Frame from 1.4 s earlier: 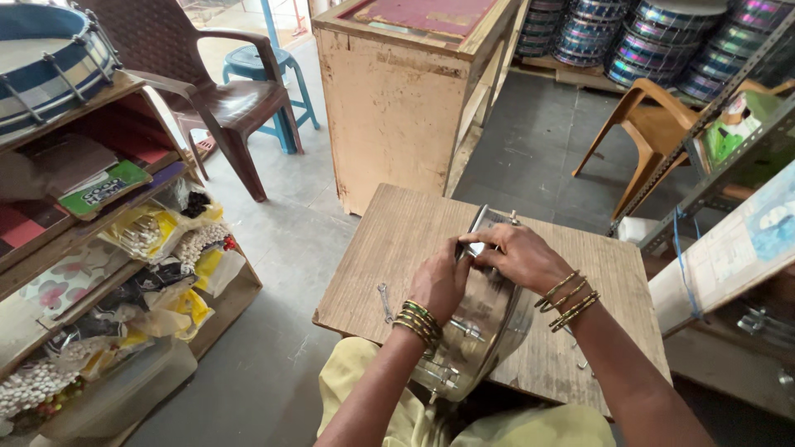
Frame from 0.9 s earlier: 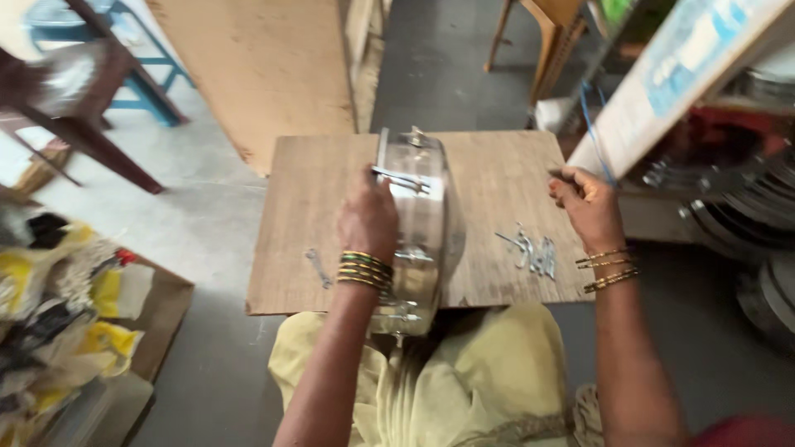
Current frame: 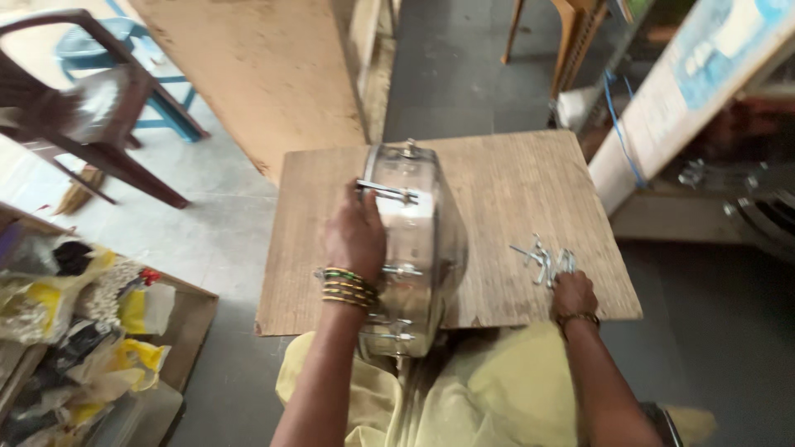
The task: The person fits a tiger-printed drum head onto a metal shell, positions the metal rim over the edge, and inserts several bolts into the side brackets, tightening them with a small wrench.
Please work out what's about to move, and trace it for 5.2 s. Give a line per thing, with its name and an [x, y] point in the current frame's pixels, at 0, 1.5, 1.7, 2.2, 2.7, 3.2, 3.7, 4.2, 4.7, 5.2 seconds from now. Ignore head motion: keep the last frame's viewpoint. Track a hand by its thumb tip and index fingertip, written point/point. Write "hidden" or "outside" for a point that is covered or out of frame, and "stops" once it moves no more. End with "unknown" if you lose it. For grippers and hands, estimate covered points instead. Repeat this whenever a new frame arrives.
metal drum shell with rim: [412, 251] [405, 270] [408, 271] [404, 275] stops
steel hook bolt: [385, 190] [390, 213] [394, 214] [395, 223] stops
left hand: [372, 192]/[359, 180] [371, 219]/[353, 206] [368, 217]/[356, 211] [368, 217]/[356, 218] [382, 218]/[358, 217] [377, 221]/[359, 217] stops
right hand: [558, 282]/[557, 281] [422, 218]/[425, 202] [423, 218]/[426, 201] [423, 219]/[424, 205] [423, 216]/[427, 203] [424, 216]/[431, 207] [421, 212]/[426, 204] [425, 225]/[429, 210] [420, 222]/[427, 211] [420, 212]/[425, 205]

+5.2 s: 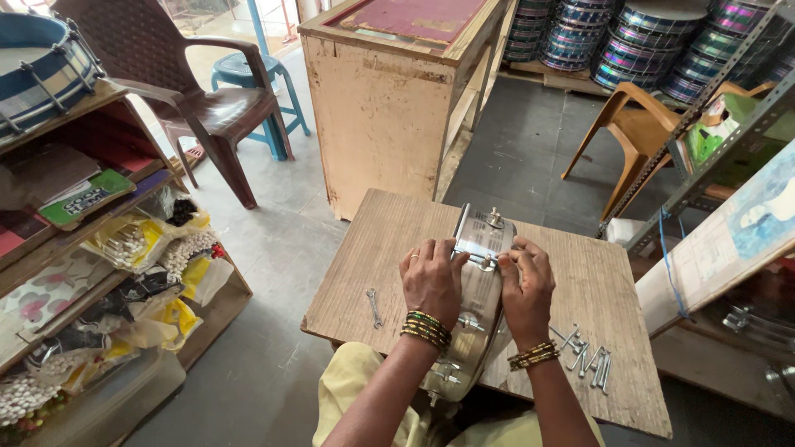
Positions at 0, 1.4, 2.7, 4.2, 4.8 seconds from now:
metal drum shell with rim: [475, 304] [480, 285] [482, 303] stops
right hand: [501, 259]/[505, 255] [509, 259]/[519, 258] [515, 248]/[540, 230] [499, 261]/[505, 260] [496, 265]/[504, 259]

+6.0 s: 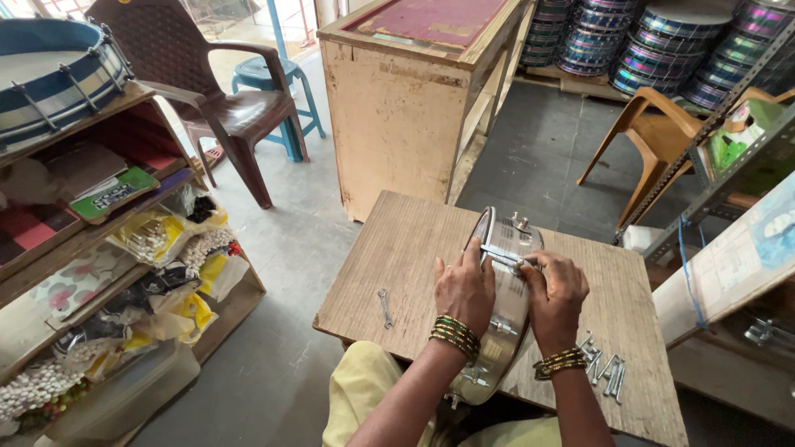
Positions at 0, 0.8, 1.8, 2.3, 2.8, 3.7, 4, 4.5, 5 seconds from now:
metal drum shell with rim: [501, 308] [505, 303] [488, 316] [443, 321] [431, 338] [504, 296] [510, 289] [498, 294] [506, 300]
steel hook bolt: [502, 258] [505, 261] [494, 297] [496, 344] stops
left hand: [489, 261]/[475, 239] [490, 262]/[479, 239] [494, 249]/[469, 227] [424, 257]/[414, 263] [403, 303]/[397, 292] [471, 287]/[456, 263] [475, 283]/[461, 262] [464, 285]/[450, 263] [478, 282]/[465, 256]
right hand: [523, 266]/[530, 260] [525, 272]/[533, 265] [497, 300]/[503, 287] [498, 365]/[485, 371] [483, 367]/[459, 370] [534, 363]/[529, 366] [601, 387]/[599, 383] [593, 379]/[601, 380] [618, 383]/[623, 376]

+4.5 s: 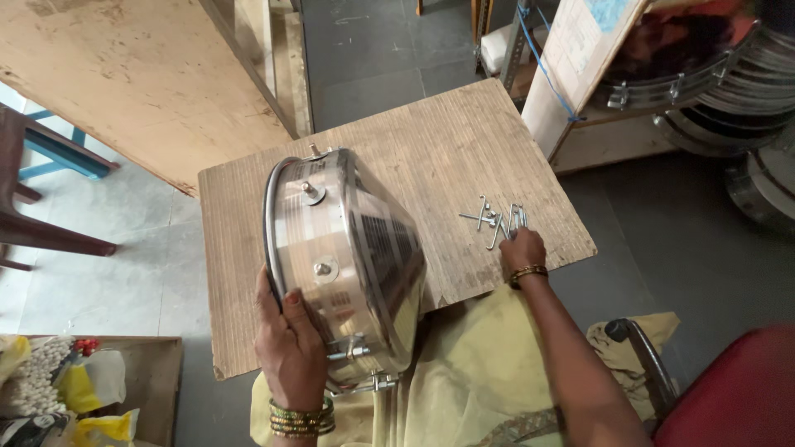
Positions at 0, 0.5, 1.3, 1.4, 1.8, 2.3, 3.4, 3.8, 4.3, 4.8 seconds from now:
metal drum shell with rim: [344, 267] [354, 271] [358, 273] [361, 280] [360, 279] [372, 286] [369, 287] [364, 289] [358, 286] [354, 287]
steel hook bolt: hidden hidden hidden hidden hidden [504, 210] [356, 276] [348, 269] [327, 259] [338, 256]
left hand: [290, 291]/[264, 266] [304, 276]/[277, 246] [313, 269]/[283, 236] [312, 270]/[281, 236] [312, 270]/[278, 237] [323, 268]/[295, 232] [324, 269]/[301, 236] [318, 271]/[292, 237] [315, 269]/[288, 234] [315, 271]/[286, 241]
right hand: [505, 242]/[513, 237] [525, 237]/[528, 228] [496, 216]/[498, 209] [497, 214]/[499, 206] [496, 208]/[495, 203] [503, 200]/[504, 191] [356, 250]/[346, 229] [357, 247]/[341, 240] [332, 233]/[307, 233] [371, 257]/[371, 242]

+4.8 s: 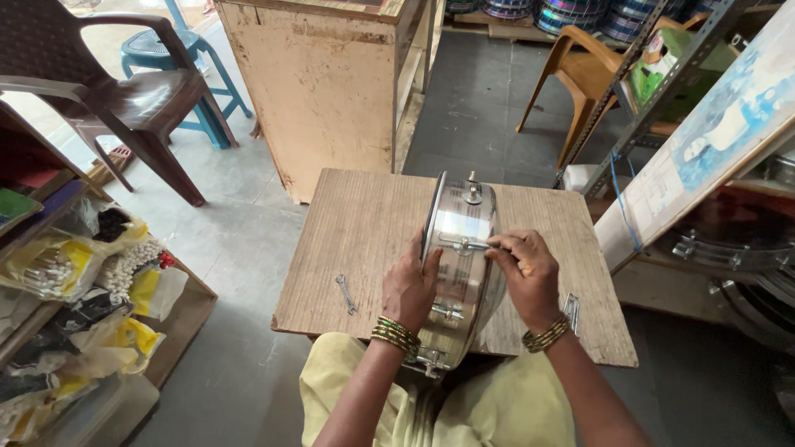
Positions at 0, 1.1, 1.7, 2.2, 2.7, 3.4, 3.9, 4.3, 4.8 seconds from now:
left hand: [438, 250]/[424, 223] [436, 249]/[419, 221] [437, 249]/[420, 221] [438, 250]/[419, 221] [436, 250]/[420, 220] [443, 248]/[429, 218] [447, 259]/[433, 222] [448, 259]/[427, 231] [459, 257]/[438, 234]
right hand: [489, 252]/[494, 240] [478, 249]/[484, 240] [482, 247]/[486, 238] [479, 250]/[487, 238] [479, 247]/[489, 238] [487, 234]/[510, 207] [502, 225]/[515, 207] [478, 242]/[483, 227] [476, 235]/[481, 222]

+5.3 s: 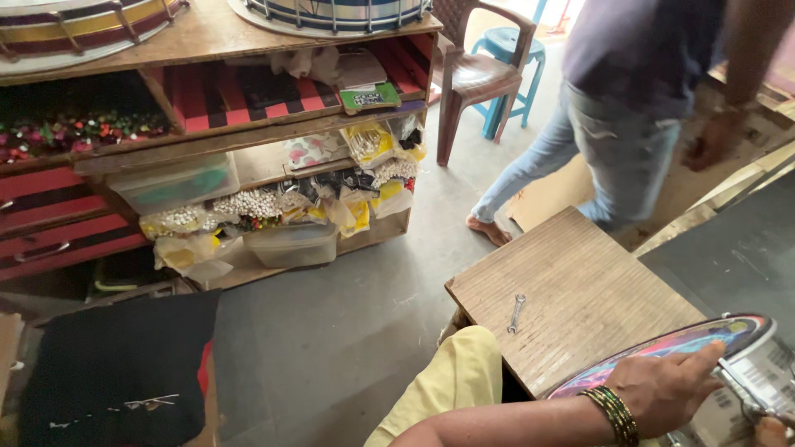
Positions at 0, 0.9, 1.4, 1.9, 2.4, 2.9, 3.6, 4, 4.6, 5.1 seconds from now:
metal drum shell with rim: [720, 391] [703, 406] [706, 406] [714, 409] [712, 409] [712, 410] [703, 404] [699, 407] [677, 416] [648, 409]
steel hook bolt: [743, 391] [737, 385] [733, 380] [729, 379] [729, 379] [726, 380] [722, 366] [723, 369] [709, 404] [610, 401]
left hand: [719, 394]/[710, 352] [711, 381]/[712, 337] [704, 378]/[702, 342] [702, 375]/[699, 340] [701, 374]/[700, 339] [701, 376]/[699, 342] [694, 361]/[693, 330] [698, 362]/[694, 331] [738, 348]/[714, 307] [665, 331]/[662, 313]
right hand: [755, 381]/[770, 379] [774, 416]/[783, 416] [770, 409]/[777, 410] [764, 405]/[774, 406] [759, 405]/[775, 407] [752, 409]/[774, 408] [746, 394]/[779, 393] [752, 394]/[768, 392] [720, 418]/[742, 413] outside

